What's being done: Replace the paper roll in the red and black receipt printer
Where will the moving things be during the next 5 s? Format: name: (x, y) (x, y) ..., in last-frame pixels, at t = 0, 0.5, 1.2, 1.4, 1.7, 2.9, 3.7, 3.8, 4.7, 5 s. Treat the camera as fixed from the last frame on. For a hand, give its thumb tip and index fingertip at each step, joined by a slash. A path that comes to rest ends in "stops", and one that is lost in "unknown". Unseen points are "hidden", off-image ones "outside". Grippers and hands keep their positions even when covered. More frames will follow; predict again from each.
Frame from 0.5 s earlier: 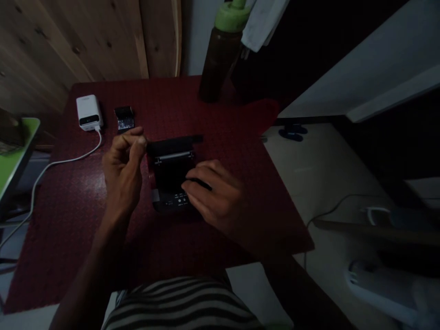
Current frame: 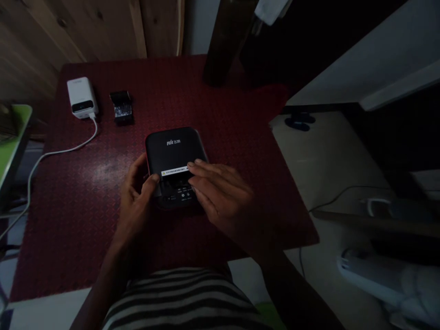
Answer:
black paper roll with white end: hidden hidden hidden (176, 165) (176, 165) (238, 125) (219, 138) stops
black paper roll with white end: (222, 180) (222, 180) (222, 180) (222, 180) (222, 180) (222, 180) (222, 180) (222, 180) (172, 162) (176, 161)
left hand: (158, 170)/(153, 154) (155, 182)/(151, 159) (157, 182)/(155, 161) (158, 184)/(154, 161) (156, 185)/(151, 161) stops
right hand: (196, 182)/(182, 186) (205, 187)/(196, 172) (206, 190)/(213, 166) (206, 193)/(212, 167) (196, 162)/(180, 163) (230, 126)/(238, 117) (231, 181)/(227, 167) (225, 188)/(220, 171) (179, 156)/(168, 165) (178, 157)/(169, 161)

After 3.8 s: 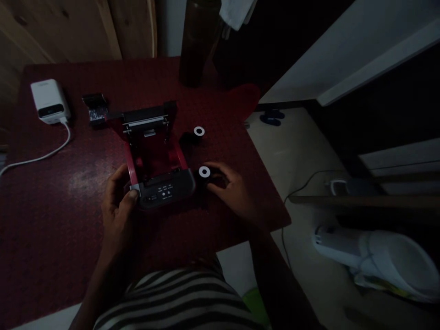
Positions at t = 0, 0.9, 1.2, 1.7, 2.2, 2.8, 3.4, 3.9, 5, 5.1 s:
black paper roll with white end: (203, 177) (151, 163) (157, 162) (154, 164) (153, 164) hidden hidden hidden (156, 167) (156, 167)
right hand: (207, 184)/(201, 169) (159, 157)/(150, 167) (159, 158)/(151, 163) (158, 173)/(154, 184) (168, 165)/(160, 176) (167, 179)/(160, 186) (174, 180)/(168, 188) (191, 181)/(191, 167) (189, 180)/(185, 176) (185, 172)/(179, 168)

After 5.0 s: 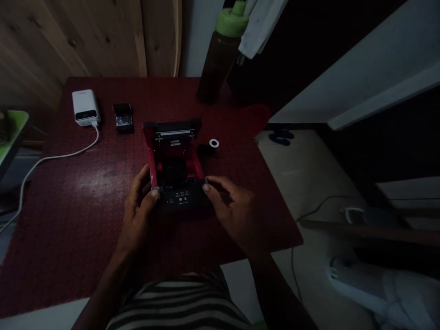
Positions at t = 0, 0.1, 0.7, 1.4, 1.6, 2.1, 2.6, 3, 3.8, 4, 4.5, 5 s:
black paper roll with white end: (212, 147) (212, 147) (212, 147) (212, 147) (212, 147) (212, 147) (228, 144) (179, 169) (174, 165) (174, 166) hidden hidden
black paper roll with white end: (175, 171) (175, 171) (171, 165) (224, 186) (214, 187) stops
left hand: (157, 187)/(151, 165) (154, 187)/(150, 165) (155, 190)/(152, 166) (154, 189)/(149, 166) (154, 190)/(148, 167) (157, 188)/(151, 167) (157, 189)/(150, 167) (158, 189)/(152, 167) (157, 189)/(151, 168) (152, 185)/(148, 167) (141, 134)/(151, 141) (163, 173)/(151, 156)
right hand: (206, 185)/(202, 181) (204, 177)/(198, 174) (174, 164)/(166, 165) (222, 192)/(217, 179) (214, 191)/(207, 179) (237, 169)/(234, 159) (221, 152)/(225, 143) (188, 171)/(174, 171) (182, 176)/(163, 176) (180, 183)/(173, 189) stops

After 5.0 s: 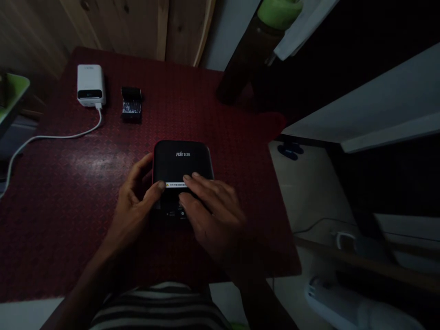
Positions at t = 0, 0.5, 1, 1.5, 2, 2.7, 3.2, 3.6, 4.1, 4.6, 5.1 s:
black paper roll with white end: hidden hidden hidden (182, 177) (179, 170) (178, 165) (246, 153) (221, 164) stops
black paper roll with white end: (220, 199) (220, 199) (220, 199) (220, 199) (220, 199) (220, 199) (220, 199) (220, 199) (220, 199) (245, 200) (180, 170)
left hand: (167, 178)/(156, 155) (163, 179)/(156, 156) (160, 193)/(156, 166) stops
right hand: (186, 196)/(178, 198) (189, 199)/(178, 192) (210, 217)/(215, 195) (207, 214)/(215, 190) (180, 169)/(169, 171) (178, 167)/(169, 159) (235, 156)/(244, 146) (213, 166)/(218, 159) (226, 202)/(225, 188) (230, 201)/(221, 184) (182, 171)/(173, 173)

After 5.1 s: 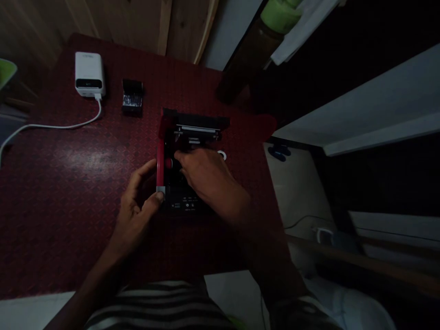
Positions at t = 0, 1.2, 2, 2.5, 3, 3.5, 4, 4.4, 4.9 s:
red and black receipt printer: (189, 169) (189, 169) (188, 175) (187, 175) (186, 177) (184, 178) (186, 175) (189, 172) (189, 172)
black paper roll with white end: (182, 165) (185, 166) hidden hidden hidden hidden (190, 177) (190, 177) (179, 166)
left hand: (164, 187)/(158, 160) (161, 169)/(155, 149) (175, 157)/(168, 141) (173, 179)/(163, 146) (166, 187)/(159, 161) unknown
right hand: (185, 166)/(175, 168) (185, 176)/(176, 186) (194, 196)/(181, 202) (192, 198)/(183, 196) (218, 205)/(226, 181) (212, 210)/(214, 188) (210, 210)/(214, 189) (202, 179)/(187, 176) (179, 170)/(171, 169)

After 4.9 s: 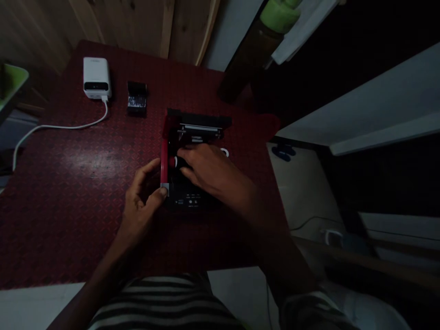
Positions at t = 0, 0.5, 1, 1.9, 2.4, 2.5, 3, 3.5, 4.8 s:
black paper roll with white end: (223, 154) (223, 154) (223, 154) (223, 154) (247, 151) (267, 151) (186, 165) (186, 163) hidden
black paper roll with white end: (183, 162) (271, 187) (222, 186) (223, 185) (223, 185) (223, 185) hidden hidden hidden
left hand: (168, 184)/(164, 161) (167, 182)/(162, 161) (166, 182)/(162, 159) (165, 184)/(159, 159) (167, 183)/(162, 160) (166, 184)/(162, 159) (167, 185)/(163, 161) (168, 183)/(163, 160) (173, 171)/(157, 147)
right hand: (184, 167)/(175, 166) (249, 192)/(258, 176) (218, 189)/(213, 177) (239, 187)/(232, 171) (238, 159)/(240, 148) (254, 161)/(258, 146) (192, 166)/(183, 170) (189, 162)/(175, 166) (200, 192)/(187, 195)

